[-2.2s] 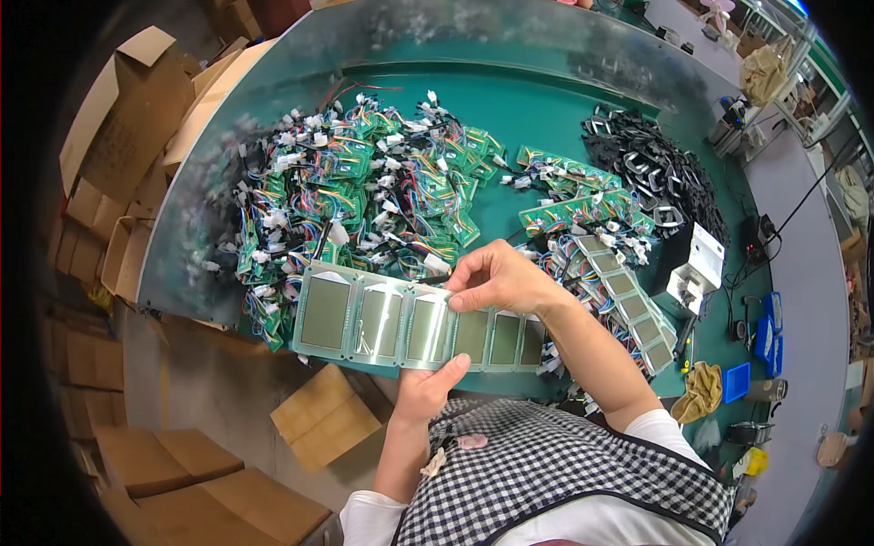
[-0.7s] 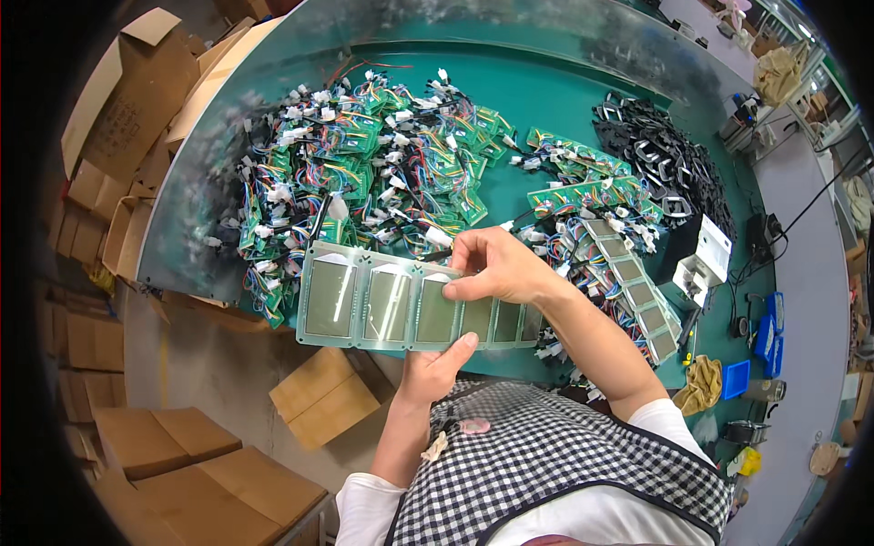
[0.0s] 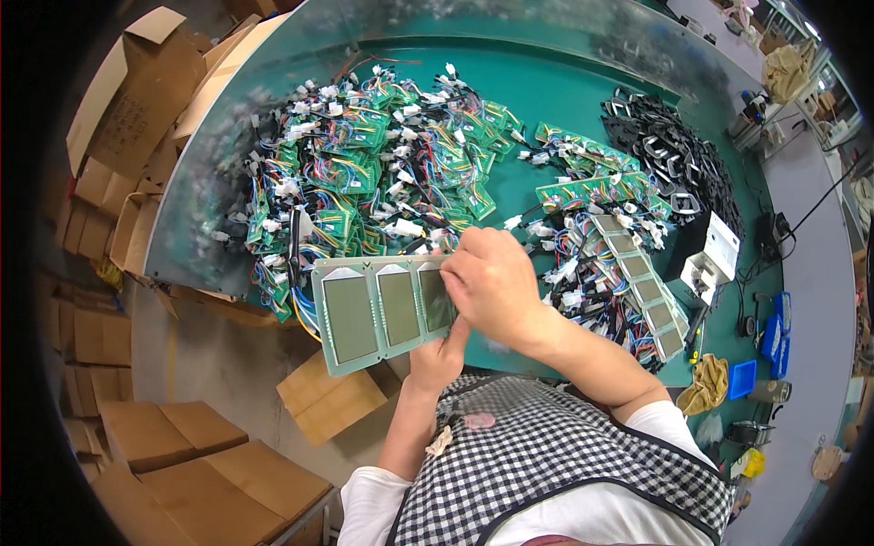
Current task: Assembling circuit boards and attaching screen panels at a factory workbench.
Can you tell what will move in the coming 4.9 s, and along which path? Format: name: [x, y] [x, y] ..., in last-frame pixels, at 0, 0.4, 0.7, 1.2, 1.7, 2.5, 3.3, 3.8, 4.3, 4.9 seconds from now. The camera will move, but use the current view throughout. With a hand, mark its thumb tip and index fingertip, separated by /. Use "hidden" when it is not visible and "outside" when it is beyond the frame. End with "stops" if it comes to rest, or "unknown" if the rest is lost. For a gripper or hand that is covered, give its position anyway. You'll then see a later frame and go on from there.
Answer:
green circuit board strip with LCD screens: [421, 303] [399, 291] [415, 298] [378, 289] [416, 295] [378, 296] [432, 300] [441, 307] [443, 302] [412, 302]
left hand: [465, 315]/[441, 272] [447, 303]/[416, 258] [457, 308]/[435, 276] [384, 293]/[379, 268] [460, 314]/[444, 285] [406, 302]/[395, 284] [480, 316]/[472, 302] [489, 323]/[481, 306] [489, 319]/[481, 300] [438, 315]/[439, 306]
right hand: [449, 274]/[453, 270] [458, 274]/[456, 267] [436, 271]/[442, 267] [504, 318]/[507, 314] [400, 341]/[420, 309] [499, 320]/[503, 315] [407, 312]/[420, 290] [412, 308]/[422, 289] [419, 301]/[424, 270] [468, 340]/[479, 338]

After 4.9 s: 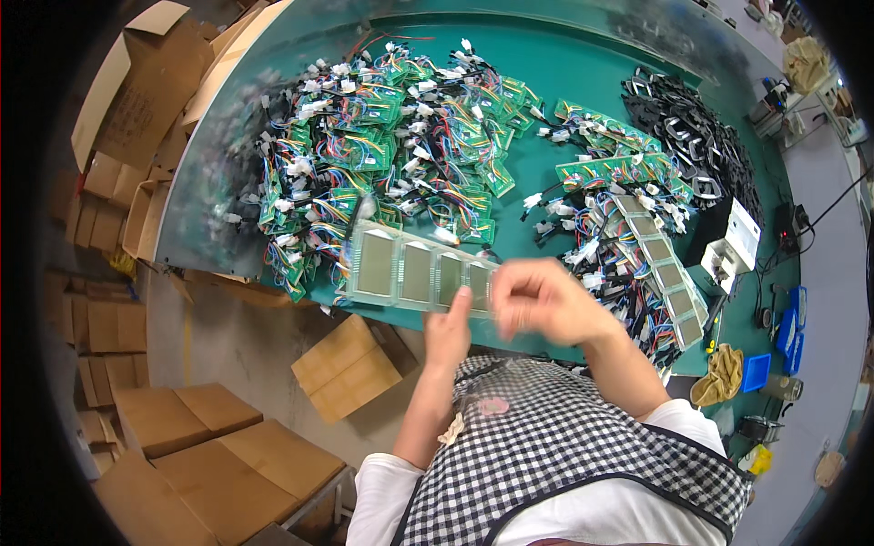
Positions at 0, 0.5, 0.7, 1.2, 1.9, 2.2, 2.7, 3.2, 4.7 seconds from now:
green circuit board strip with LCD screens: [437, 277] [518, 244] [551, 244] [535, 237] [507, 257] [487, 239] [462, 249] [441, 244] [474, 219]
short green circuit board piece with wires: hidden hidden hidden hidden hidden [584, 199] [548, 203] [504, 209] hidden
left hand: [464, 292]/[464, 283] [473, 276]/[489, 223] [498, 282]/[511, 224] [442, 273]/[437, 250] [463, 287]/[458, 259] [455, 267]/[450, 246] [455, 266]/[445, 250] [457, 249]/[445, 240] [493, 238]/[485, 207]
right hand: [496, 319]/[508, 318] [616, 246]/[566, 214] [588, 248]/[584, 221] [578, 221]/[575, 202] [549, 234]/[559, 215] [565, 215]/[560, 192] [535, 222]/[534, 198] [501, 227]/[515, 178] [661, 282]/[683, 260]

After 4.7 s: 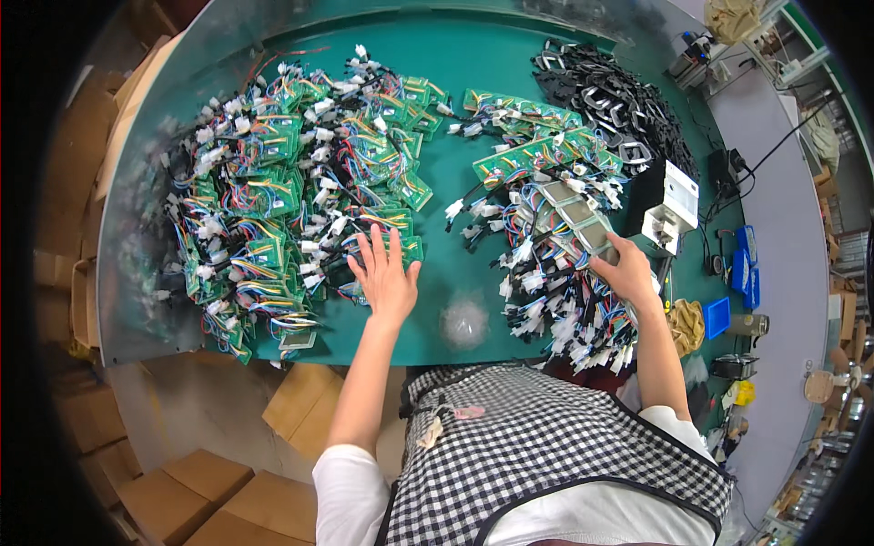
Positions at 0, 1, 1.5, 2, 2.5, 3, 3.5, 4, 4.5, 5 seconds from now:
green circuit board strip with LCD screens: [590, 232] [577, 233] [515, 283] [386, 237] [438, 297] [410, 319] [289, 328] [366, 328] [365, 333] [371, 329]
left hand: [409, 264]/[392, 235] [493, 287]/[530, 259] [491, 325]/[492, 286] [340, 314]/[355, 286] [397, 318]/[429, 281] [377, 368]/[418, 297] [267, 370]/[265, 346] [340, 352]/[352, 330] [349, 357]/[368, 332] [351, 352]/[375, 329]
right hand: [593, 265]/[612, 235] [611, 271]/[601, 245] [564, 294]/[568, 251] [592, 283]/[593, 262] [490, 337]/[507, 304] [426, 349]/[445, 317] [472, 309]/[470, 309] [419, 369]/[434, 324] [413, 333]/[438, 312] [418, 338]/[436, 316]

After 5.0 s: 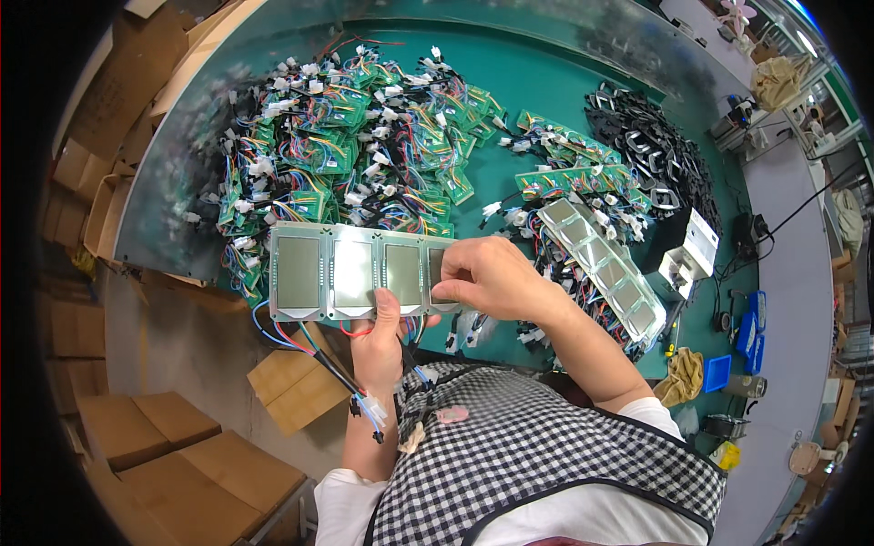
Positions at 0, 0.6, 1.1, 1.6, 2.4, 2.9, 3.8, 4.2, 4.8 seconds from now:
green circuit board strip with LCD screens: [402, 274] [330, 269] [372, 279] [327, 269] [338, 278] [385, 282] [355, 280] [415, 270] [433, 283]
left hand: [380, 285]/[405, 277] [308, 293]/[316, 280] [353, 298]/[356, 279] [301, 292]/[307, 281] [304, 302]/[310, 296] [405, 301]/[405, 291] [373, 300]/[371, 287] [440, 290]/[434, 274] [451, 305]/[451, 306]
right hand: [442, 297]/[463, 283] [479, 319]/[482, 314] [451, 297]/[468, 274] [486, 316]/[485, 315] [493, 243]/[498, 244] [476, 292]/[481, 282] [491, 273]/[493, 272] [439, 307]/[453, 276] [434, 236]/[441, 234]

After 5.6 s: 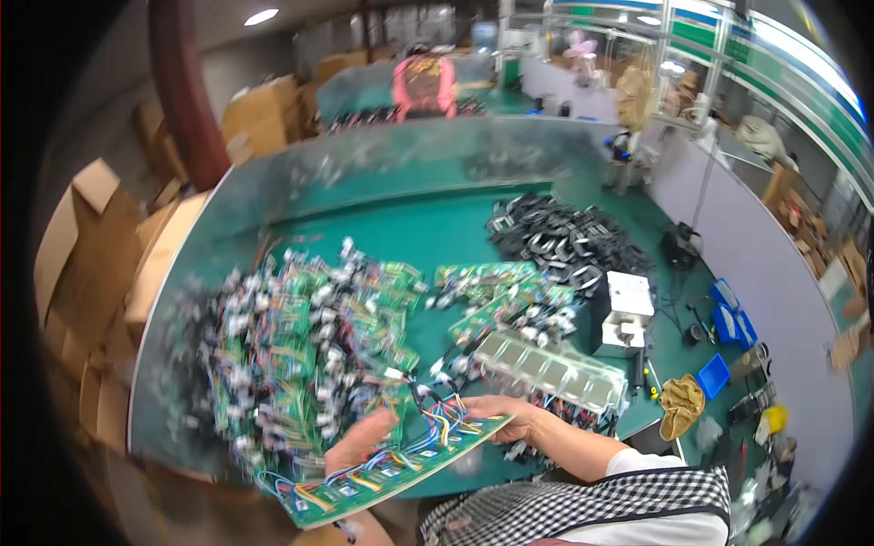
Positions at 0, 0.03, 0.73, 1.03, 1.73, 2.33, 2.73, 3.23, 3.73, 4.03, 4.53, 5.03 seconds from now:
green circuit board strip with LCD screens: [399, 467] [398, 462] [451, 416] [453, 419] [432, 426] [399, 420] [382, 384] [380, 351] [378, 314] [366, 281] [375, 291] hidden
short green circuit board piece with wires: hidden hidden hidden hidden hidden [442, 373] [452, 327] [411, 325] [399, 297] [371, 265] [360, 270] hidden
left hand: [396, 469]/[397, 437] [391, 458]/[389, 426] [381, 451]/[389, 431] [412, 461]/[399, 438] [402, 459]/[391, 437] [387, 439]/[376, 424] [379, 403]/[369, 393] [391, 363]/[375, 356] [392, 321]/[381, 317] [378, 282]/[367, 279] [365, 295]/[364, 297] [392, 304]/[375, 276]
right hand: [476, 405]/[449, 404] [475, 405]/[446, 395] [506, 370]/[494, 354] [494, 369]/[493, 343] [464, 393]/[457, 375] [430, 384]/[425, 363] [442, 338]/[443, 314] [418, 340]/[422, 304] [388, 318]/[392, 295] [367, 281]/[376, 253] [359, 273]/[358, 244] [548, 316]/[553, 295]

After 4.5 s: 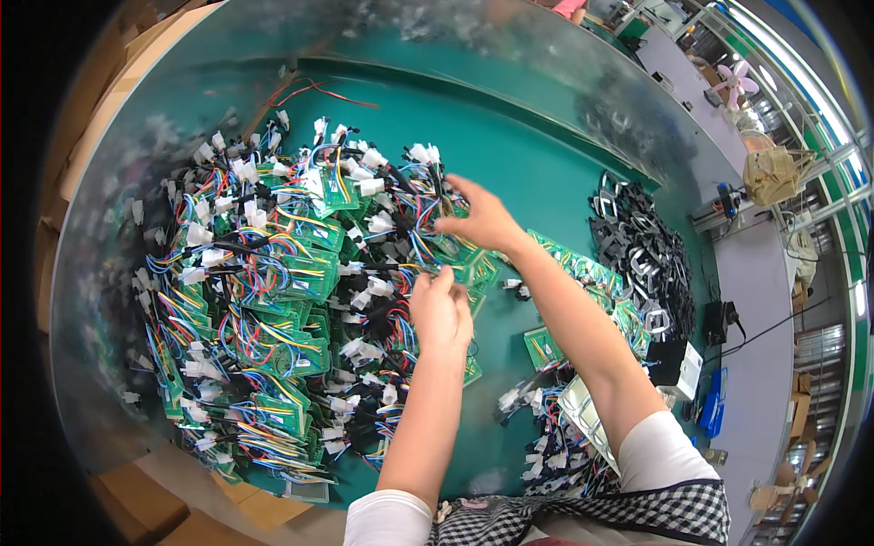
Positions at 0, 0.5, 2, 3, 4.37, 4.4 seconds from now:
green circuit board strip with LCD screens: [590, 426] [590, 426] [460, 488] [425, 509] [400, 516] [398, 517]
left hand: [445, 268]/[441, 269] [474, 291]/[468, 242] outside/[535, 524] outside/[494, 534] outside outside
right hand: [441, 224]/[453, 175] [648, 397]/[658, 373] outside/[551, 530] [524, 537]/[531, 531] stops

